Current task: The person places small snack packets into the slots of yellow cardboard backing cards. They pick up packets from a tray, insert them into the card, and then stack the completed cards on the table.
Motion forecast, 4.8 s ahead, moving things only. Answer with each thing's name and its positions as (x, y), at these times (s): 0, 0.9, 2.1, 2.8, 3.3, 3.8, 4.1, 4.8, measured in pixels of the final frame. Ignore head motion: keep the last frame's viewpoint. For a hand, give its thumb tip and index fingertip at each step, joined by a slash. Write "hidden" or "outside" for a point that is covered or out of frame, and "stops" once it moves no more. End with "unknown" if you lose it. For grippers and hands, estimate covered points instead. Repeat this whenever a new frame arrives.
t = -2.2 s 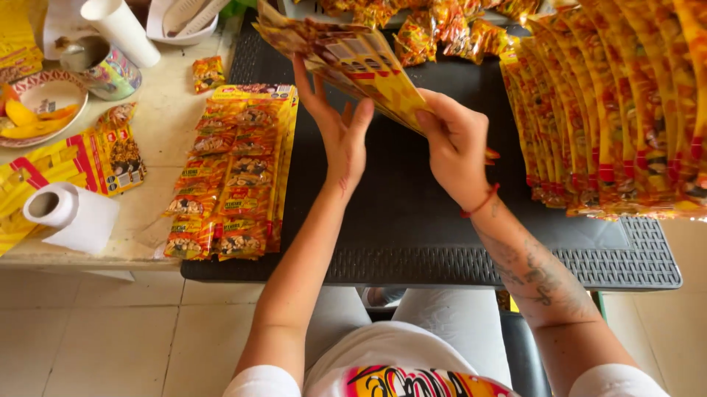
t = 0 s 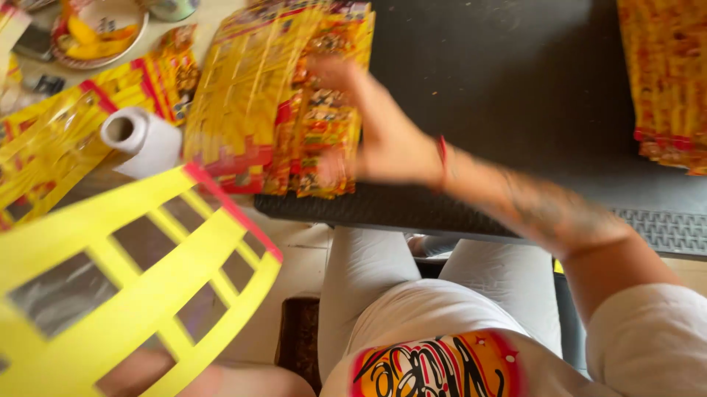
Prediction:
yellow slotted backing card: (133, 281) (436, 64) (456, 57) stops
orange snack packet: hidden outside (504, 76) (532, 77) stops
left hand: (79, 357)/(55, 342) (478, 99)/(458, 66) (507, 100)/(493, 67) (473, 100)/(443, 61) stops
right hand: (320, 167)/(315, 64) (499, 16)/outside (516, 65)/(520, 72) (540, 52)/(545, 60) stops

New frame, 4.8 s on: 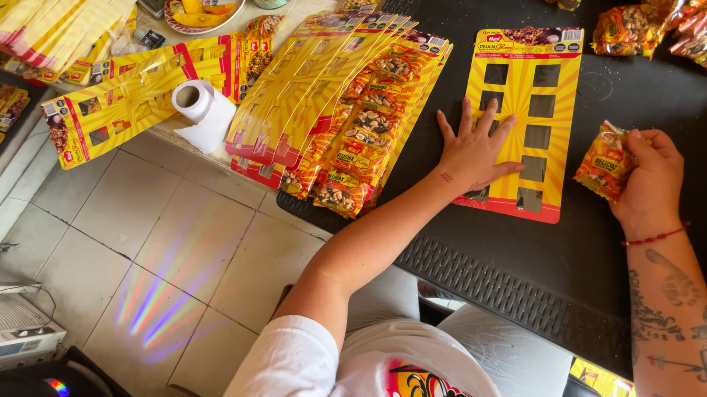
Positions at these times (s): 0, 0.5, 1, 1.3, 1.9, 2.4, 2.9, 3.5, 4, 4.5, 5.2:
yellow slotted backing card: (518, 121) (518, 121) (527, 107) (515, 116) (500, 116) stops
orange snack packet: (605, 162) (605, 160) (602, 165) (589, 177) (551, 206) (548, 192) (543, 208) stops
orange snack packet: hidden hidden hidden hidden hidden hidden hidden (545, 143) (548, 168) stops
left hand: (528, 165)/(514, 114) (526, 169)/(516, 116) (517, 178)/(514, 66) (555, 137)/(559, 109) (522, 179)/(506, 182) (521, 168)/(520, 147) (571, 208)/(552, 192) (539, 121)/(542, 121) (532, 129)/(522, 141) (553, 176)/(544, 155) (529, 104)/(538, 104)
right hand: (631, 132)/(634, 145) (630, 132)/(634, 145) (610, 142)/(616, 146) (575, 147)/(576, 145) (533, 179)/(542, 182) (539, 166)/(559, 172) (650, 86)/(655, 78) (547, 108)/(551, 95) (552, 143)/(557, 144) (593, 111)/(585, 105) (531, 130)/(539, 131)

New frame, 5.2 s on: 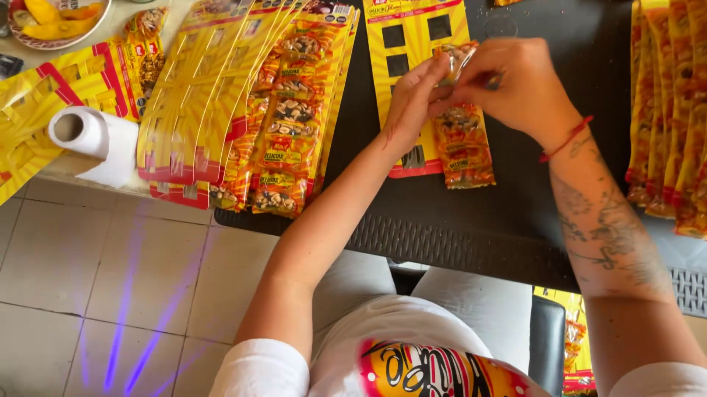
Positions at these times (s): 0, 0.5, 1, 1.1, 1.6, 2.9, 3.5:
yellow slotted backing card: (422, 75) (422, 75) (422, 75) (422, 75) (422, 75) (422, 75) (424, 95)
orange snack packet: (454, 64) (459, 83) (468, 67) (466, 76) (486, 56) (463, 90) (459, 146)
left hand: (448, 61)/(458, 58) (444, 65)/(445, 66) (470, 97)/(464, 65) (472, 96)/(469, 66) (477, 93)/(467, 72) (457, 82)/(458, 51) (471, 77)/(446, 24)
right hand: (457, 88)/(464, 87) (474, 66)/(482, 61) (487, 51)/(512, 39) (480, 59)/(494, 46) (510, 23)/(537, 27) (475, 61)/(478, 50) (467, 34)/(457, 29)

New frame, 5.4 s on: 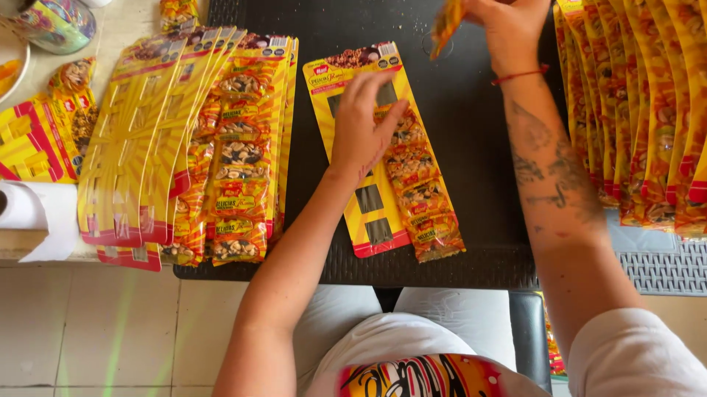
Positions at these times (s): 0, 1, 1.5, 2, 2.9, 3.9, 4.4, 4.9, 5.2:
orange snack packet: (446, 24) (375, 80) (391, 101) (407, 104) stops
orange snack packet: hidden hidden hidden hidden (399, 91) (376, 262) (390, 249) (389, 224) (389, 224)
orange snack packet: hidden hidden hidden hidden hidden hidden hidden (439, 35) (418, 101)
left hand: (406, 97)/(396, 74) (353, 79)/(349, 71) (381, 104)/(365, 98) (419, 134)/(392, 83) (384, 93)/(382, 74) (372, 221)/(354, 196) (418, 272)/(394, 219) (421, 159)/(393, 107) (426, 111)/(409, 85)
right hand: outside (391, 69)/(394, 65) (380, 67)/(393, 58) (430, 10)/outside (423, 68)/(429, 61) (393, 216)/(388, 214) (407, 100)/(412, 100) (453, 46)/(446, 46) (423, 81)/(452, 52)

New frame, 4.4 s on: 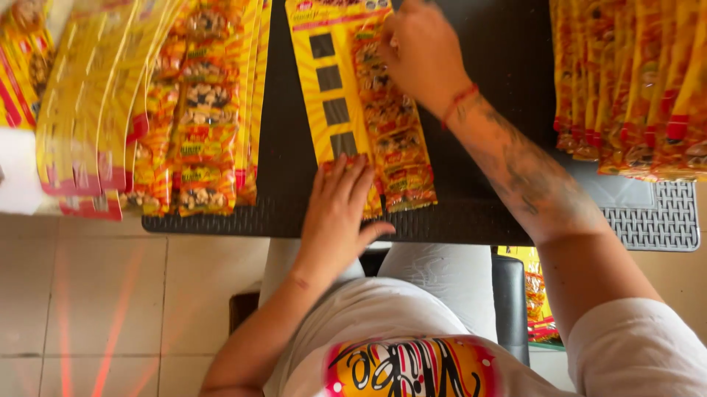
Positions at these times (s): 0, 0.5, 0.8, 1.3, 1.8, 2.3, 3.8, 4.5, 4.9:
orange snack packet: (365, 193) (373, 167) stops
orange snack packet: hidden outside (390, 26) outside (378, 38) (364, 118) stops
orange snack packet: hidden hidden hidden hidden hidden hidden outside outside (369, 17)
left hand: (396, 222)/(373, 167) (399, 99)/(370, 41) (406, 49)/(388, 21) outside (364, 15)/(365, 17) (358, 103)/(354, 99) (396, 33)/outside (385, 30)/(355, 4) (384, 24)/(375, 14)
right hand: (389, 45)/(395, 45) outside (402, 13)/outside (406, 17)/outside (403, 23)/outside (386, 94)/(386, 94) outside outside (377, 2)/outside

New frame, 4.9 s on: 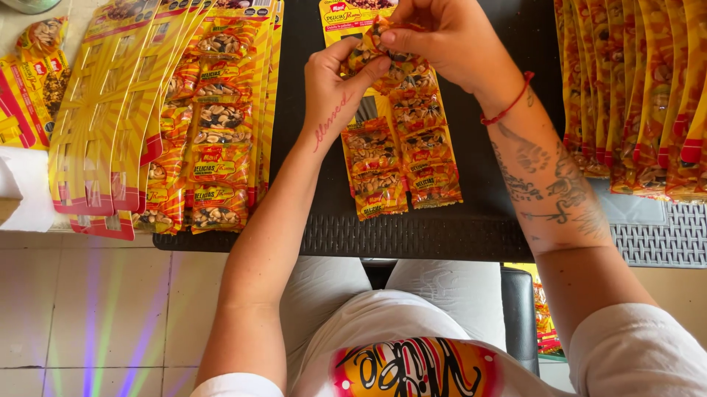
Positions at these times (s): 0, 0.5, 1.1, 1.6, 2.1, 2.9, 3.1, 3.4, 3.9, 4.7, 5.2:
orange snack packet: (376, 53) (392, 55) (370, 83) (364, 103) (366, 113) stops
orange snack packet: hidden hidden hidden hidden hidden hidden outside (347, 23) (373, 30) (359, 64) (356, 66)
left hand: (390, 59)/(382, 49) (390, 59)/(378, 34) (361, 35)/(355, 52) (354, 72)/(344, 82) (355, 90)/(334, 100) (429, 131)/(395, 80) (425, 83)/(411, 44) (344, 37)/(347, 30) (386, 63)/(356, 24) (345, 33)/(343, 33) (338, 26)/(332, 31)
right hand: (383, 38)/(389, 35) (380, 33)/(390, 33) (387, 63)/(388, 57) (383, 76)/(382, 75) (391, 79)/(393, 83) outside outside (369, 79)/(364, 78) (383, 6)/outside (380, 60)/(383, 53) (373, 33)/(373, 30)

